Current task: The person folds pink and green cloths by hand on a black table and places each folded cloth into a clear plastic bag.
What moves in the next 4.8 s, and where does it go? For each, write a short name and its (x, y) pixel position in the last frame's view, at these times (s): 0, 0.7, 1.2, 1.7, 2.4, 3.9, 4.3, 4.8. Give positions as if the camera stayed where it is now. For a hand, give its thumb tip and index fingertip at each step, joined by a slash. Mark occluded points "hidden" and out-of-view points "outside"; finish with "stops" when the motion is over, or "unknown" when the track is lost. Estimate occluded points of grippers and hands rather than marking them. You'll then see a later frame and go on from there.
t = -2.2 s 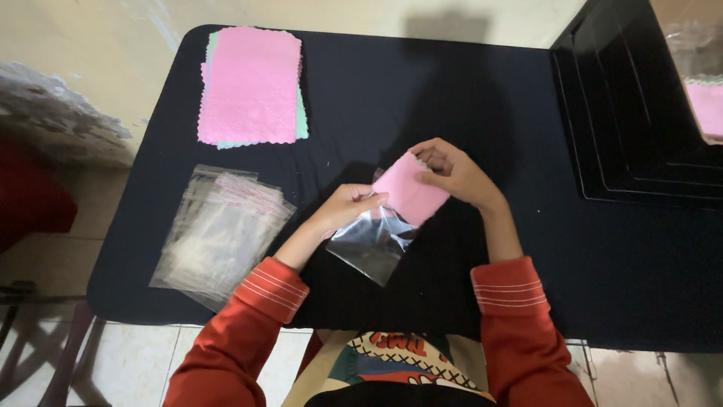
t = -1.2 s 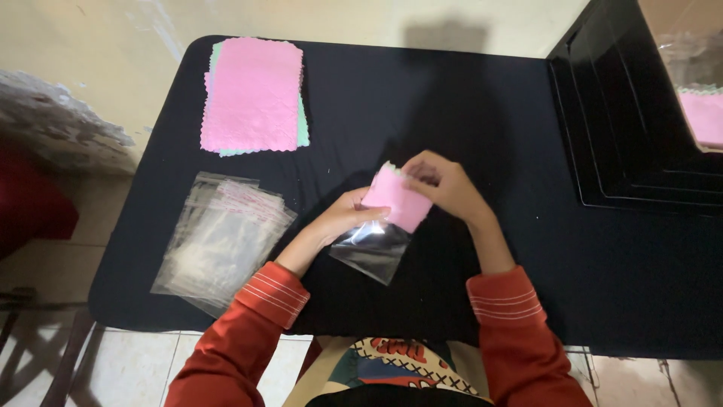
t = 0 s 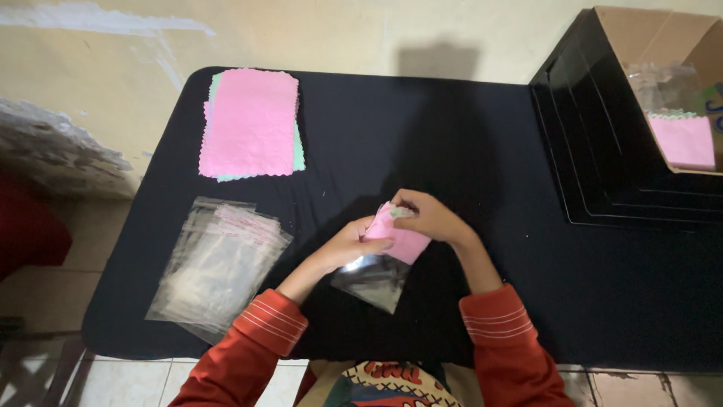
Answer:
folded pink and green cloth: (399, 234) (394, 227) (388, 224) (396, 234) (398, 241) (399, 254) (395, 260) (386, 255)
left hand: (393, 241)/(395, 227) (381, 229)/(379, 207) (376, 223)/(374, 204) (386, 240)/(388, 214) (394, 237)/(397, 238) (397, 249)/(398, 250) (395, 255)/(396, 253) (399, 239)/(403, 231)
right hand: (392, 224)/(392, 211) (393, 221)/(388, 205) (393, 225)/(388, 201) (391, 219)/(387, 213) (391, 229)/(386, 214) (400, 232)/(393, 223) (391, 244)/(387, 230) (397, 247)/(389, 222)

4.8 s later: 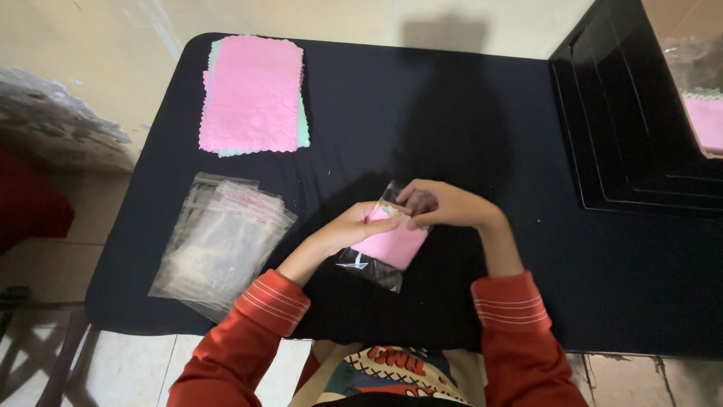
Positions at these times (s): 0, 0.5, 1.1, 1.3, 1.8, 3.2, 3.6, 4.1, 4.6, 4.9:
folded pink and green cloth: (392, 236) (385, 224) (393, 197) (387, 198) (390, 206) (399, 200) (388, 204) (383, 213) (393, 203) (394, 214)
clear plastic bag: (385, 241) (384, 222) (390, 187) (385, 187) (392, 193) (397, 187) (387, 188) (383, 194) (389, 189) (392, 192)
left hand: (407, 220)/(411, 213) (391, 199)/(397, 193) (370, 181)/(375, 173) (367, 179)/(369, 181) (369, 181)/(371, 185) (377, 189)/(382, 164) (372, 183)/(370, 187) (377, 180)/(372, 188) (385, 201)/(384, 176) (371, 179)/(382, 179)
right hand: (404, 229)/(396, 203) (418, 182)/(411, 168) (414, 174)/(415, 173) (414, 177)/(411, 171) (534, 220)/(489, 206) (413, 177)/(416, 176) (410, 182)/(406, 170) (401, 191)/(400, 187) (412, 175)/(409, 173) (415, 184)/(400, 174)

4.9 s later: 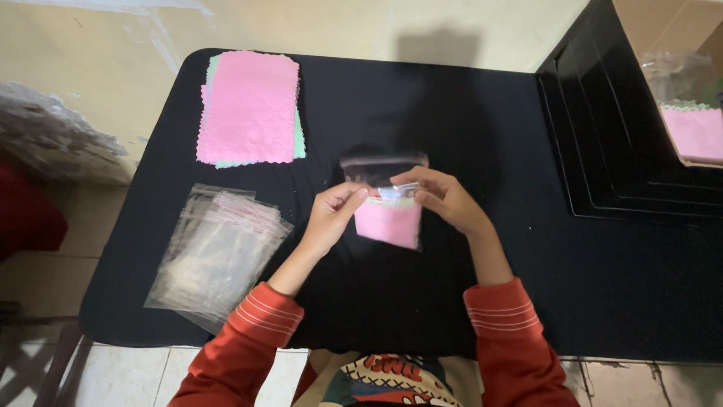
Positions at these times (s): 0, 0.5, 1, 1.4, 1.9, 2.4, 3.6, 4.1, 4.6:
folded pink and green cloth: (389, 222) (387, 209) (388, 205) (400, 211) (409, 211) stops
clear plastic bag: (386, 200) (391, 186) (393, 182) (403, 190) (411, 197) stops
left hand: (365, 188)/(376, 188) (361, 187)/(367, 179) (374, 202)/(373, 185) (380, 204)/(381, 195) (386, 202)/(390, 185) (414, 223)/(404, 191) (406, 178)/(405, 186) (392, 159)/(393, 187) (391, 166)/(387, 189)
right hand: (408, 193)/(393, 183) (416, 174)/(412, 178) (421, 168)/(413, 165) (430, 170)/(425, 165) (444, 167)/(445, 150) (412, 223)/(410, 189) (423, 184)/(413, 186) (443, 174)/(428, 180) (440, 176)/(427, 180)

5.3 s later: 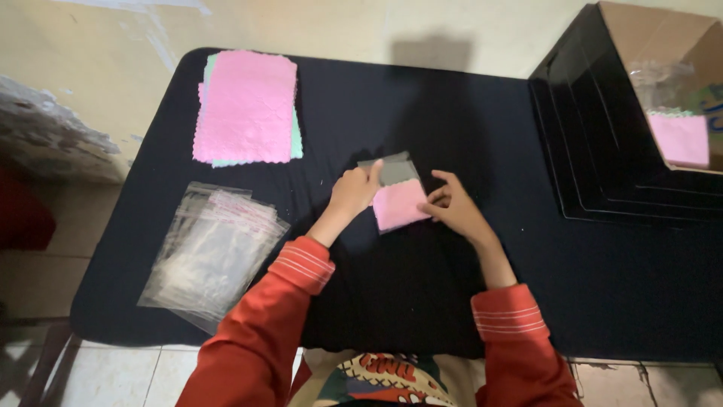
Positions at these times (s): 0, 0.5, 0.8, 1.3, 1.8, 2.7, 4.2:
left hand: (380, 162)/(375, 193) (357, 150)/(372, 174) (393, 172)/(396, 162) (399, 183)/(401, 165) (407, 197)/(403, 176) (406, 194)/(401, 180) (372, 163)/(383, 170)
right hand: (422, 209)/(434, 174) (364, 241)/(364, 222) (414, 195)/(411, 188) (410, 199)/(406, 175) (406, 203)/(404, 180) (406, 194)/(406, 182) (461, 166)/(448, 159)

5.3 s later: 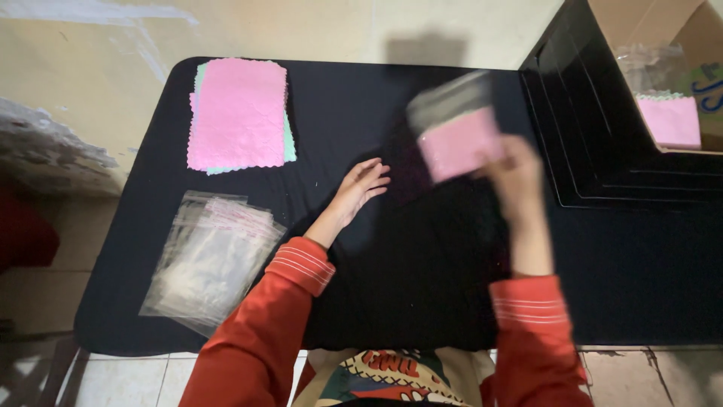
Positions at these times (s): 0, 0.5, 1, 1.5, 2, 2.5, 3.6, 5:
folded pink and green cloth: (461, 145) (552, 133) (665, 119) stops
clear plastic bag: (456, 127) (549, 114) (658, 99) stops
pink cloth with scalloped edges: (238, 114) (238, 114) (238, 114) (238, 114) (232, 111) (289, 132) (420, 152) (398, 211)
left hand: (379, 166)/(380, 159) (373, 165)/(376, 161) (373, 166)/(377, 161) (297, 145)/(295, 136) (274, 149)/(269, 146) (326, 131)/(326, 129) (341, 171)/(339, 168) (379, 191)/(369, 167)

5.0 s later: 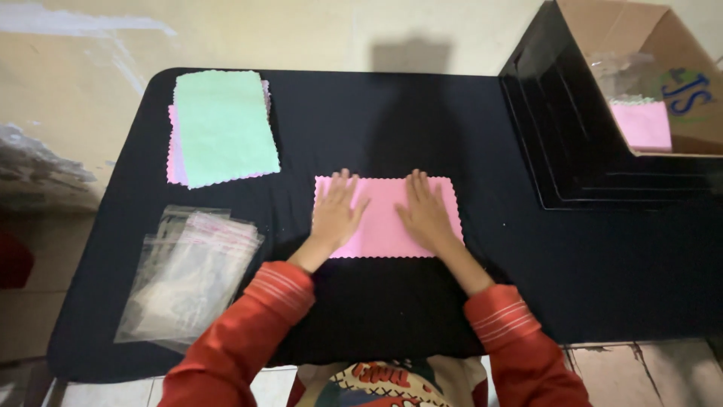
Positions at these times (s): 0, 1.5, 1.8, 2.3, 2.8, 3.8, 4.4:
pink cloth with scalloped edges: (387, 217) (388, 213) (388, 213) (388, 213) (387, 215) (406, 213) (407, 214)
left hand: (367, 198)/(357, 174) (385, 214)/(360, 187) (368, 203)/(357, 175) (325, 178)/(322, 169) (317, 182)/(317, 178) (375, 204)/(375, 177) (375, 211)/(373, 181)
right hand: (397, 203)/(407, 176) (431, 197)/(446, 173) (415, 209)/(415, 181) (390, 209)/(382, 192) (313, 246)/(317, 246) (394, 236)/(389, 239) (392, 241)/(387, 243)

